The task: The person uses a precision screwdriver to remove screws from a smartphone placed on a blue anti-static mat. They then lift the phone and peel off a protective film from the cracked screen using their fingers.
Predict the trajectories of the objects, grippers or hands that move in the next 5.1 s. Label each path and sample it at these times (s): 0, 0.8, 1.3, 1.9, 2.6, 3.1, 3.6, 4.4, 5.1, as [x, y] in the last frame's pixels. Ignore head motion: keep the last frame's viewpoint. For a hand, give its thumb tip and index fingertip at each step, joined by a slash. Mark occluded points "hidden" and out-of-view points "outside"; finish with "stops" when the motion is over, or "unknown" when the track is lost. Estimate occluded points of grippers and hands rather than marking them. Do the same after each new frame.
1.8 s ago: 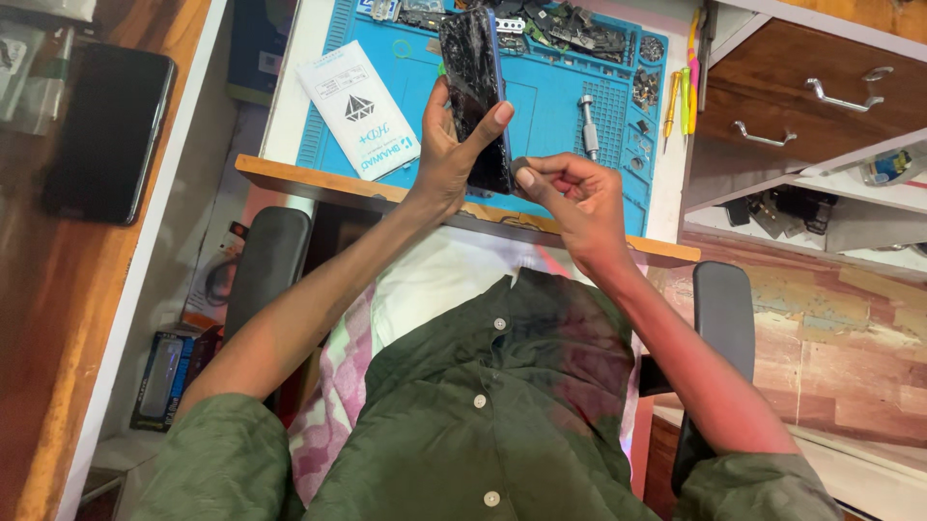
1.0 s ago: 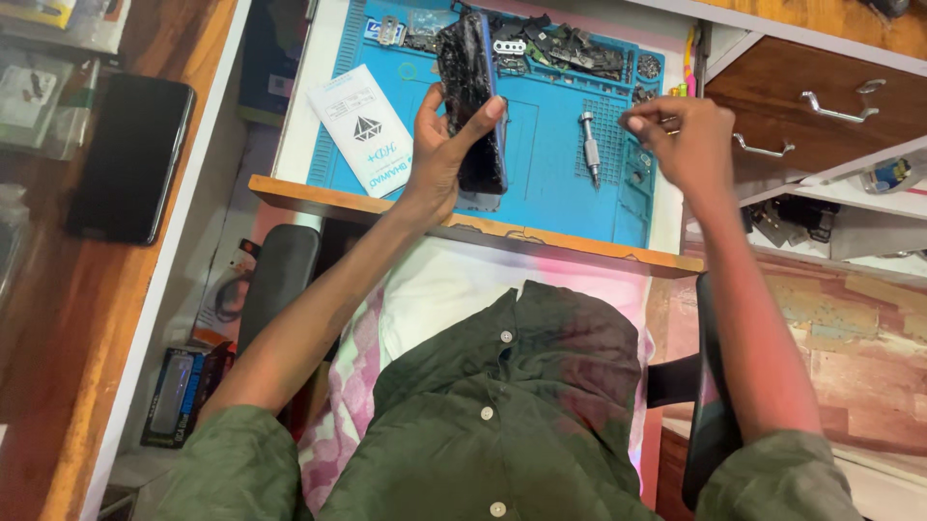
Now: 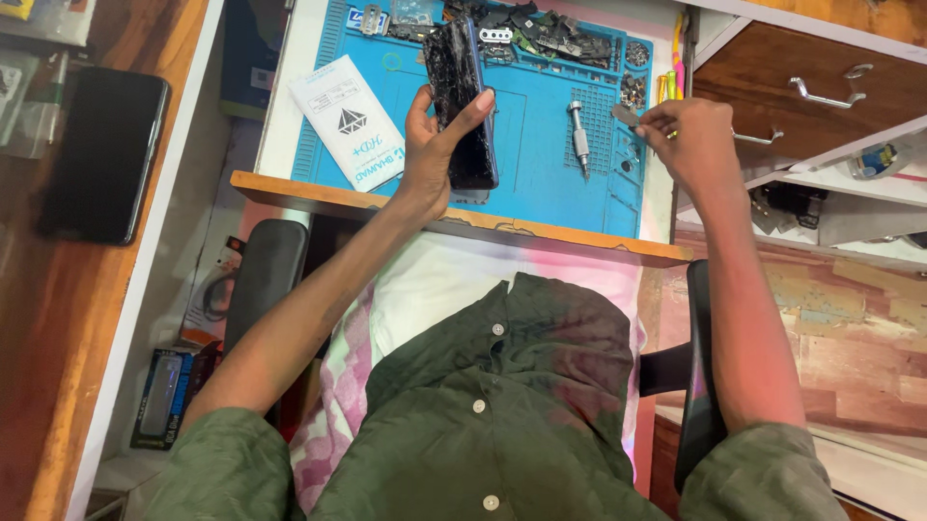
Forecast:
left hand: [483, 105]/[463, 86] [486, 105]/[464, 85] [490, 108]/[467, 87] [485, 102]/[459, 92] [515, 127]/[465, 93] [519, 119]/[462, 93] [498, 105]/[440, 84] [486, 108]/[433, 93] [470, 93]/[454, 86]
right hand: [637, 137]/[644, 122] [645, 139]/[643, 128] [632, 147]/[645, 140] [511, 167]/[503, 160] [510, 185]/[506, 180] [502, 182]/[508, 177] [503, 161]/[498, 156] [496, 168]/[481, 143] [496, 163]/[489, 159]

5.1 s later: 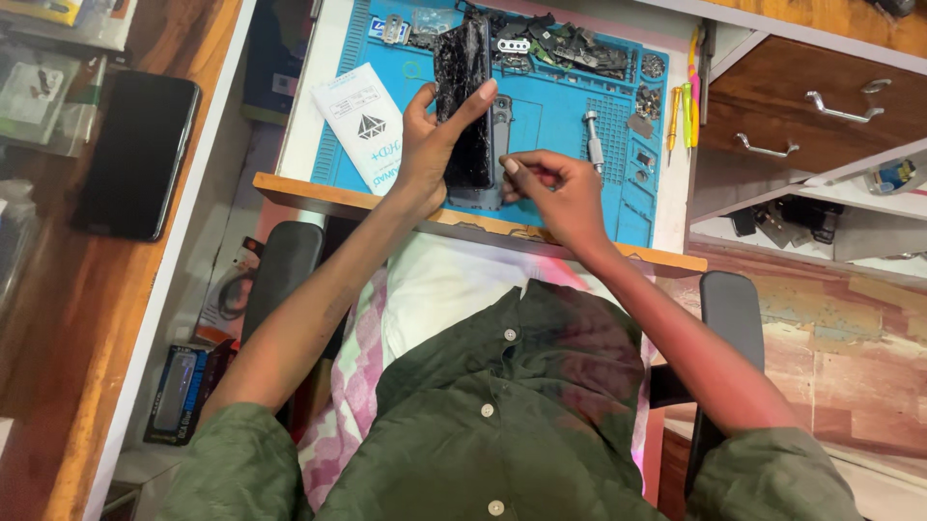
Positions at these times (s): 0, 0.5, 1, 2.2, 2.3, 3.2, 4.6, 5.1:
smartphone with cracked screen: [465, 101] [479, 112] [493, 122] [475, 110] [473, 110] [460, 120] [465, 118] [468, 117]
small thin metal pry blade: [640, 126] [642, 124] [644, 122] [519, 174] [518, 172] [520, 167] stops
left hand: [488, 95]/[471, 88] [498, 103]/[489, 94] [514, 116]/[503, 99] [505, 108]/[477, 89] [503, 106]/[476, 87] [502, 117]/[442, 77] [500, 115]/[468, 86] [511, 116]/[467, 88]
right hand: [511, 165]/[504, 161] [602, 126]/[603, 113] [629, 122]/[645, 110] [526, 173]/[519, 167] [524, 173]/[519, 167] [524, 179]/[528, 169] [528, 178]/[529, 169] [528, 183]/[534, 176]

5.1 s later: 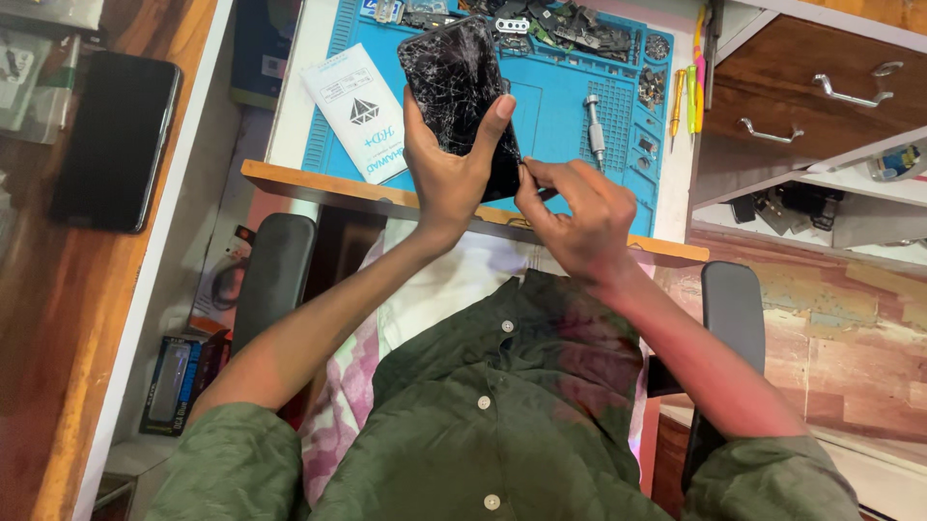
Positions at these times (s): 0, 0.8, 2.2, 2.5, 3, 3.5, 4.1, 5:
smartphone with cracked screen: [462, 107] [459, 109] [468, 125] [469, 124] [478, 130] [487, 135] [487, 142] [507, 148]
small thin metal pry blade: [523, 161] [524, 165] [526, 151] [522, 157] [545, 143] [537, 151] [539, 152] [564, 140]
left hand: [506, 106]/[460, 77] [490, 98]/[461, 74] [507, 122]/[469, 94] [509, 116]/[475, 86] [497, 108]/[484, 87] [511, 121]/[496, 99] [518, 140]/[491, 113] [529, 139]/[521, 113]
right hand: [524, 176]/[530, 169] [532, 161]/[529, 149] [531, 161]/[536, 148] [528, 171]/[535, 157] [555, 140]/[554, 118] [550, 151]/[551, 134] [547, 156]/[554, 146] [579, 137]/[581, 118]

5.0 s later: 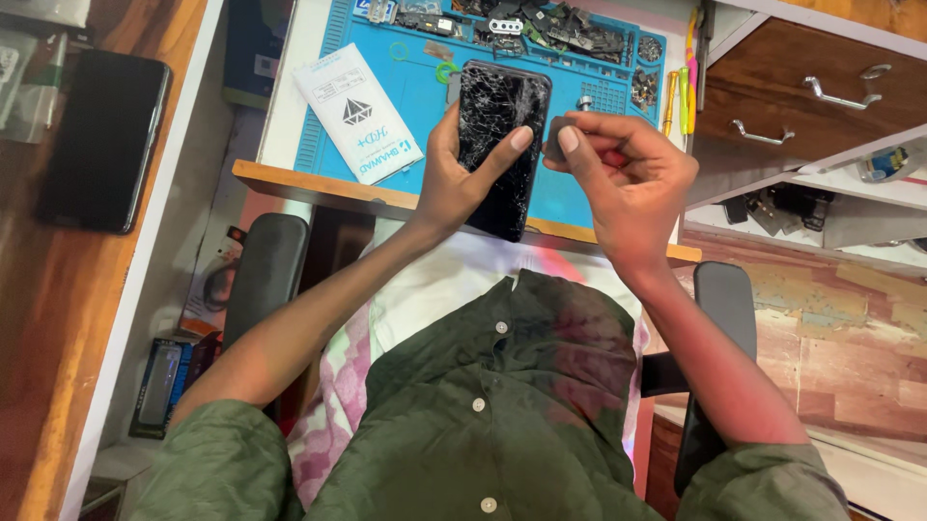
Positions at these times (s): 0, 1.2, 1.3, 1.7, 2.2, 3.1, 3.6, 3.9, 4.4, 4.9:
small thin metal pry blade: [558, 137] [565, 148] [564, 153] [548, 172] [576, 134] [574, 140] [576, 133] [579, 140] [577, 149] [575, 130]
left hand: [523, 136]/[515, 110] [544, 174]/[511, 112] [542, 172]/[513, 114] [533, 154]/[493, 92] [537, 191]/[521, 126] [539, 196]/[523, 121] [536, 193]/[512, 112] [532, 194]/[506, 114] [527, 195]/[498, 117] [527, 182]/[495, 127]
right hand: [573, 134]/[575, 115] [572, 143]/[579, 132] [570, 143]/[578, 134] [551, 169]/[568, 168] [592, 126]/[589, 112] [586, 137]/[589, 124] [585, 146]/[592, 129] [593, 151]/[599, 135] [595, 154]/[598, 139] [585, 151]/[583, 131]

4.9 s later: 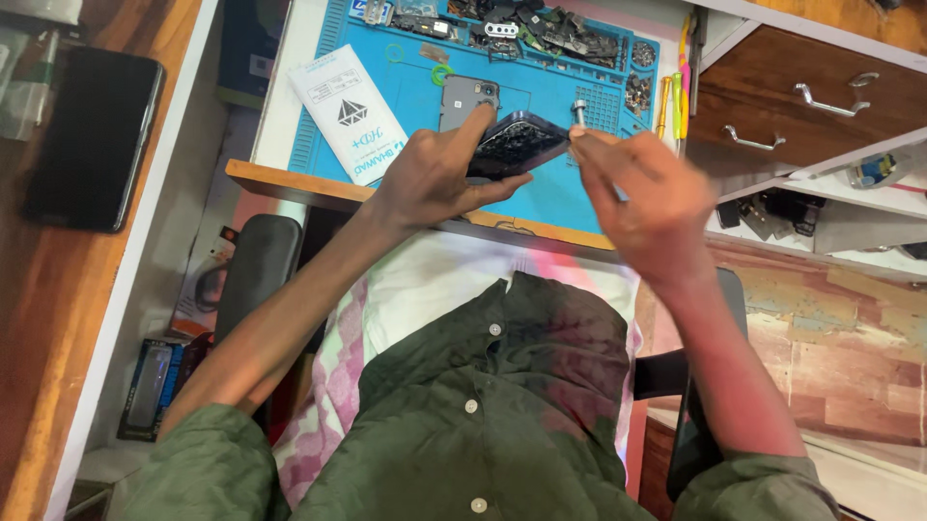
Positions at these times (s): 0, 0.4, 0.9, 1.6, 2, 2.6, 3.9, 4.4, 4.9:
smartphone with cracked screen: [510, 149] [508, 149] [512, 156] [515, 169] [510, 167] [514, 172] [505, 166] [511, 177] [516, 189]
small thin metal pry blade: [572, 133] [569, 134] [612, 143] [562, 154] [556, 156] [552, 161] hidden hidden hidden
left hand: [523, 184]/[492, 129] [521, 187]/[497, 121] [522, 204]/[503, 123] [525, 216]/[508, 141] [524, 205]/[495, 143] [523, 207]/[491, 154] [531, 214]/[525, 147] [545, 219]/[539, 159] [522, 241]/[515, 155]
right hand: [582, 154]/[580, 134] [574, 155]/[575, 141] [622, 143]/[630, 131] [573, 160]/[579, 144] [562, 178]/[561, 160] [564, 173]/[566, 152] [578, 170]/[560, 157] [580, 162]/[559, 150] [560, 186]/[550, 183]

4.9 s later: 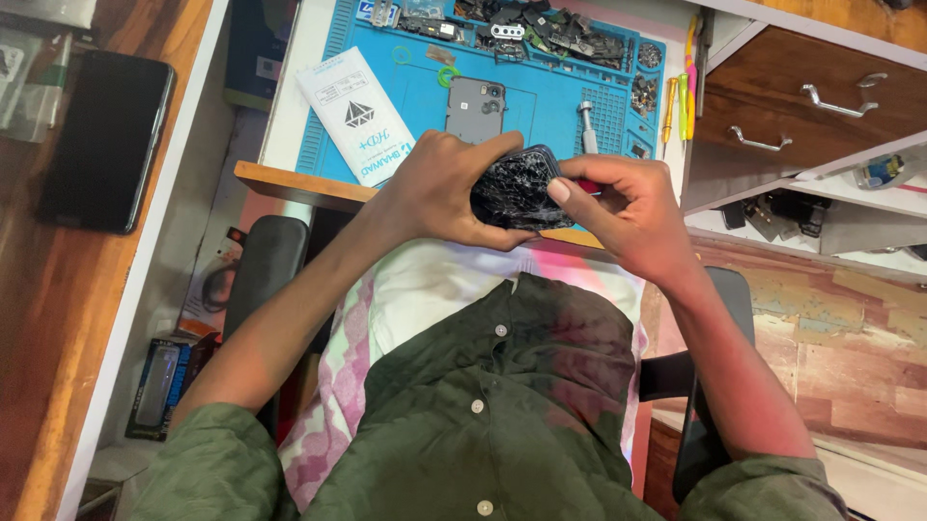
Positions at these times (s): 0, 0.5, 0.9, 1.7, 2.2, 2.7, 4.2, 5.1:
smartphone with cracked screen: [521, 191] [560, 95] [467, 138] [450, 117] [446, 116] [425, 121] [442, 130] [460, 126]
small thin metal pry blade: hidden hidden hidden [527, 171] [523, 176] [512, 189] [518, 184] [528, 174]
left hand: [527, 242]/[520, 157] [503, 117]/[449, 69] [462, 93]/[469, 93] [471, 104]/[433, 72] [474, 103]/[428, 72] [471, 116]/[389, 61] [501, 136]/[368, 90] [497, 121]/[437, 70]
right hand: [565, 187]/[555, 184] [621, 134]/[603, 149] [513, 193]/[513, 165] [536, 182]/[536, 159] [536, 184]/[538, 159] [518, 200]/[526, 190] [522, 196]/[523, 183] [538, 181]/[538, 164]

